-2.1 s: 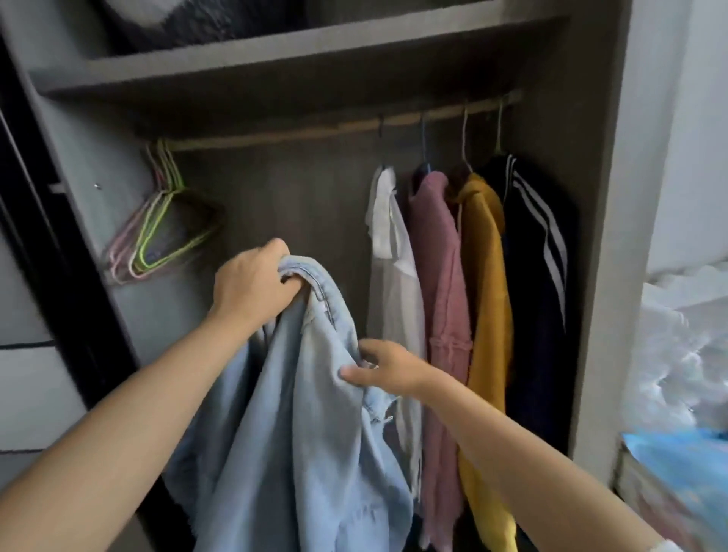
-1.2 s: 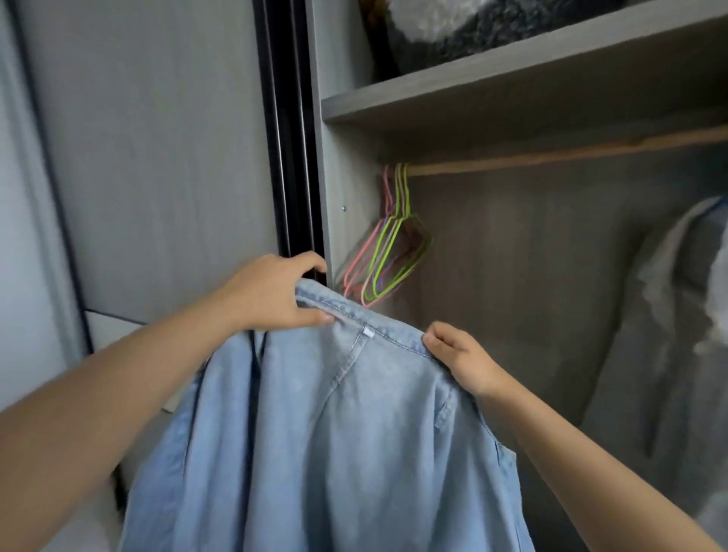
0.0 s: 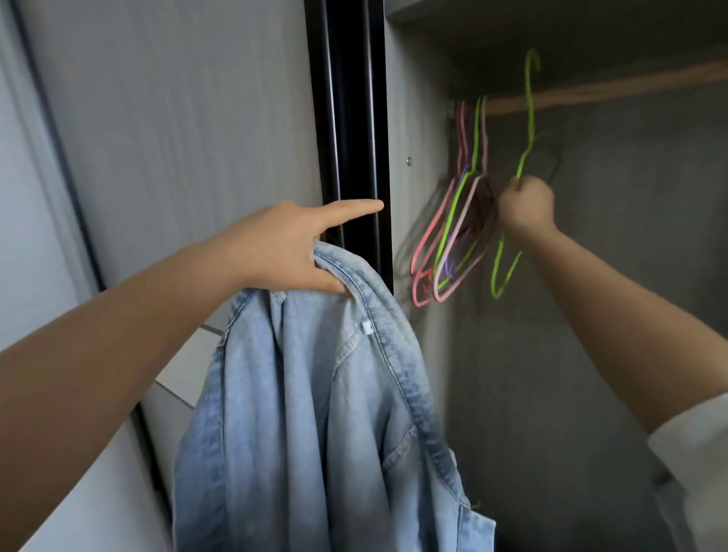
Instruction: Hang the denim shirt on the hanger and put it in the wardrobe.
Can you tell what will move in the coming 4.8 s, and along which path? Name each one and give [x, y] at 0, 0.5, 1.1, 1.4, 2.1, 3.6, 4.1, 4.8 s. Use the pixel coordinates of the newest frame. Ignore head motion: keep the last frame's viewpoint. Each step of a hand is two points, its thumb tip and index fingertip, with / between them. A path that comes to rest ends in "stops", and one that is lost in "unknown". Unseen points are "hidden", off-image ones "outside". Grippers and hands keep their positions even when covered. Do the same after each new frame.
light blue denim shirt: [318, 415] [328, 508] hidden hidden hidden hidden hidden hidden
lime green hanger: [518, 205] [645, 354] outside hidden hidden hidden hidden hidden
left hand: [351, 279]/[385, 189] [414, 320]/[403, 211] unknown
right hand: [518, 176]/[516, 189] [638, 413]/[658, 428] outside unknown

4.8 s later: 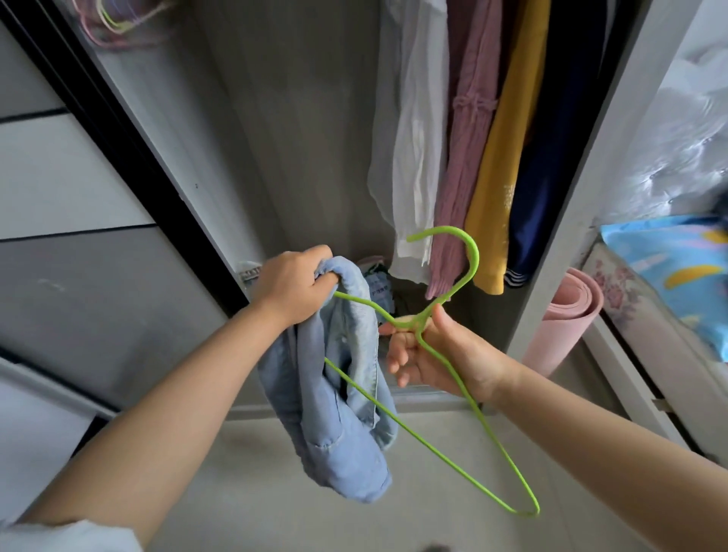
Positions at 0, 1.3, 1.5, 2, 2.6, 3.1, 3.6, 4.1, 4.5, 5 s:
light blue denim shirt: [332, 381] [366, 366] [375, 359] [314, 358] [232, 381] [277, 397] [289, 362] [331, 316] [338, 292] [333, 299]
lime green hanger: [415, 353] [381, 305] [379, 305] [381, 304] [290, 362] [253, 320] [287, 305] [281, 232] [295, 166] [299, 186]
left hand: [327, 276]/[318, 280] [288, 240]/[268, 249] [300, 234]/[286, 250] [296, 237]/[283, 253] [175, 231]/[172, 223] [108, 250]/[114, 261] [191, 255]/[175, 262] [166, 225]/[163, 237] [136, 131]/[148, 159] [151, 132]/[156, 158]
right hand: [430, 311]/[378, 343] [450, 315]/[467, 307] [451, 314]/[486, 297] [452, 321]/[465, 329] [297, 372]/[289, 332] [357, 375]/[364, 382] [402, 291]/[418, 291] [332, 341]/[345, 329] [373, 157]/[412, 99] [365, 159]/[399, 159]

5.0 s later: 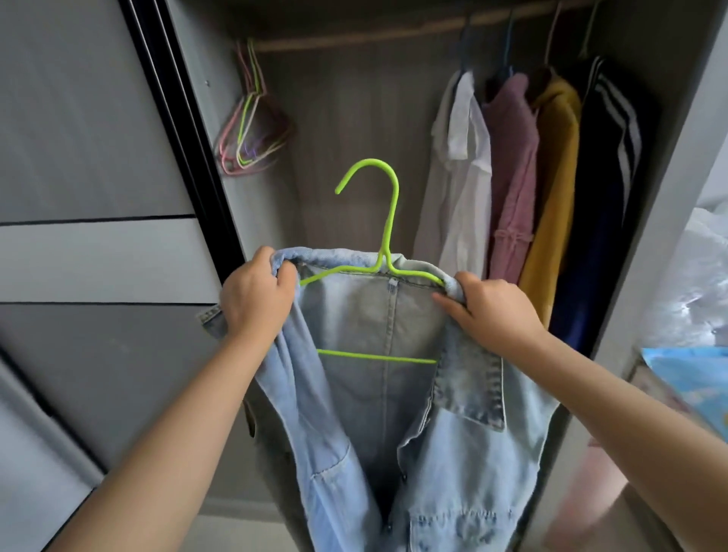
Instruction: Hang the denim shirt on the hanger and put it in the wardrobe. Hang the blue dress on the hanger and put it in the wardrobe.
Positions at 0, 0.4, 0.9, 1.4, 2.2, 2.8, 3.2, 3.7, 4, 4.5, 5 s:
light blue denim shirt: [387, 398] [437, 424] [407, 380] [384, 368] [420, 209] [434, 177] [437, 191] [458, 295] stops
lime green hanger: [381, 302] [402, 305] [397, 293] [361, 249] [392, 86] [412, 85] [407, 86] [402, 76] hidden hidden hidden
left hand: [278, 253]/[271, 268] [295, 307]/[283, 301] [364, 272]/[340, 262] [334, 219]/[316, 216] [339, 97]/[329, 83] [373, 58]/[365, 20] [377, 73]/[371, 39] [496, 131]/[497, 125] [661, 250]/[668, 250] outside outside
right hand: [432, 284]/[458, 285] [460, 273]/[486, 264] [461, 286]/[497, 287] [423, 259]/[447, 266] [421, 93]/[430, 99] [426, 99]/[446, 85] [428, 100]/[435, 108] [513, 183]/[526, 188] outside outside unknown

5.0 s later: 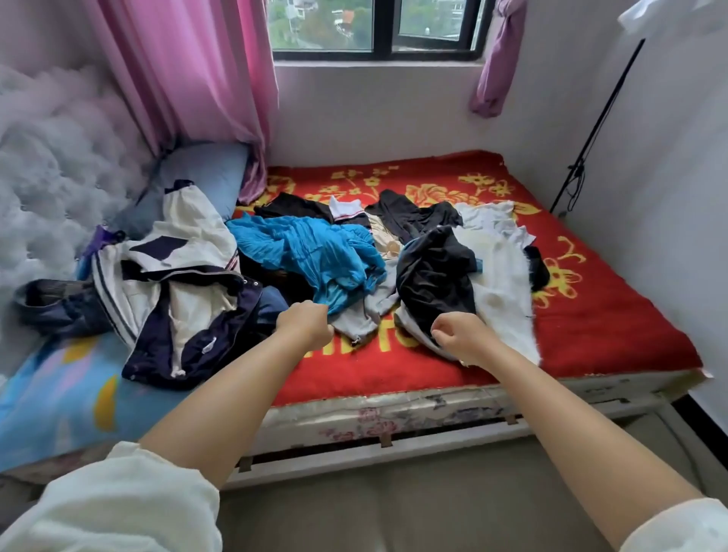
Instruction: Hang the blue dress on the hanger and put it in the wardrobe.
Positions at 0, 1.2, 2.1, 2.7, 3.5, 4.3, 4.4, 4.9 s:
blue sleeveless dress: [313, 253] [311, 246] [289, 233] outside hidden hidden hidden hidden
left hand: [329, 321]/[318, 325] [328, 308]/[316, 309] [237, 266]/[236, 262] outside unknown
right hand: [435, 326]/[434, 331] [348, 282]/[356, 275] [303, 231]/[307, 242] outside unknown

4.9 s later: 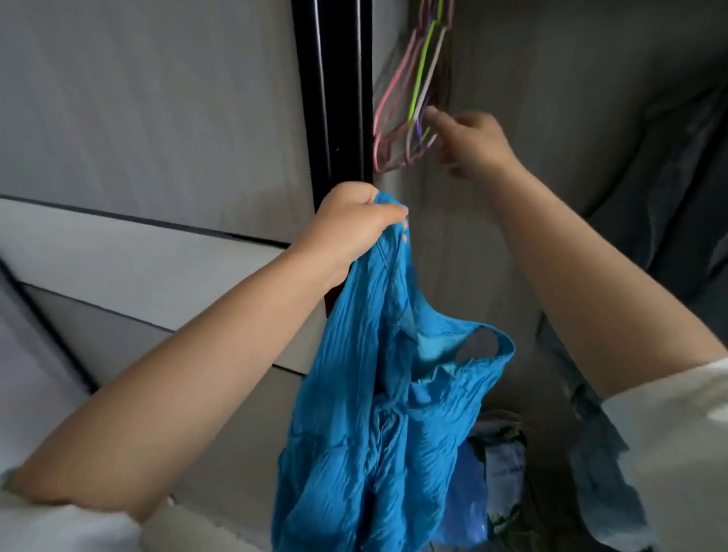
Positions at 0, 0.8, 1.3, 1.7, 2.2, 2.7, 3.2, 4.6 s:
blue sleeveless dress: [370, 404] [391, 382] [430, 394] [493, 490] outside outside outside outside
pale pink hanger: [428, 97] [494, 58] [659, 166] outside outside outside outside outside
left hand: [399, 215]/[395, 224] [409, 199]/[399, 203] [475, 224]/[476, 231] [516, 296]/[512, 302] [654, 484]/[670, 520] outside outside outside
right hand: [419, 105]/[435, 139] [496, 55]/[494, 63] [613, 309]/[652, 335] outside outside outside outside outside

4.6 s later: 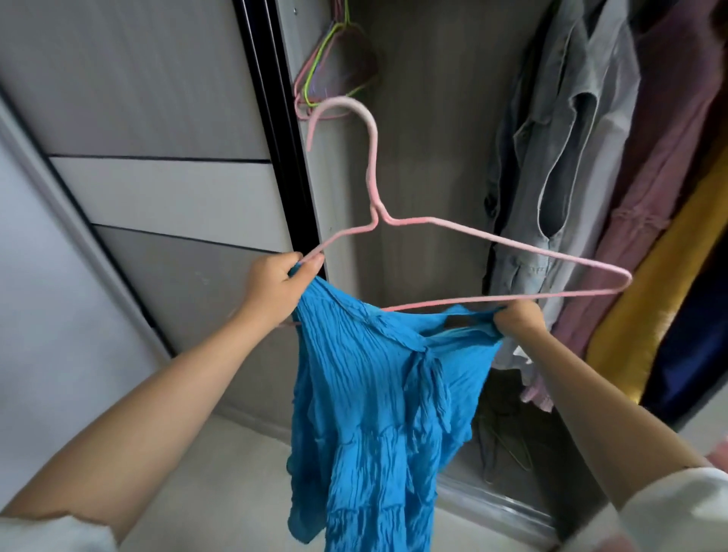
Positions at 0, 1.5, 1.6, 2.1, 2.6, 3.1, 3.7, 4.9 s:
blue sleeveless dress: [381, 410] [504, 416] [493, 415] [423, 419] [421, 397] [416, 353] [439, 201] [454, 164]
pale pink hanger: [392, 256] [443, 314] [438, 287] [447, 284] [436, 278] [433, 223] [488, 60] [505, 60]
left hand: [322, 254]/[291, 284] [371, 306]/[349, 319] [364, 290]/[351, 312] [367, 278]/[360, 289] [351, 272]/[337, 286] [335, 226]/[327, 237] [395, 80]/[392, 60] [502, 2]/outside
right hand: [507, 314]/[504, 313] [635, 248]/[650, 245] [585, 265]/[591, 255] [514, 299]/[524, 297] [491, 258]/[517, 278] [501, 227]/[536, 243] [542, 68]/[544, 80] [539, 37]/[542, 45]

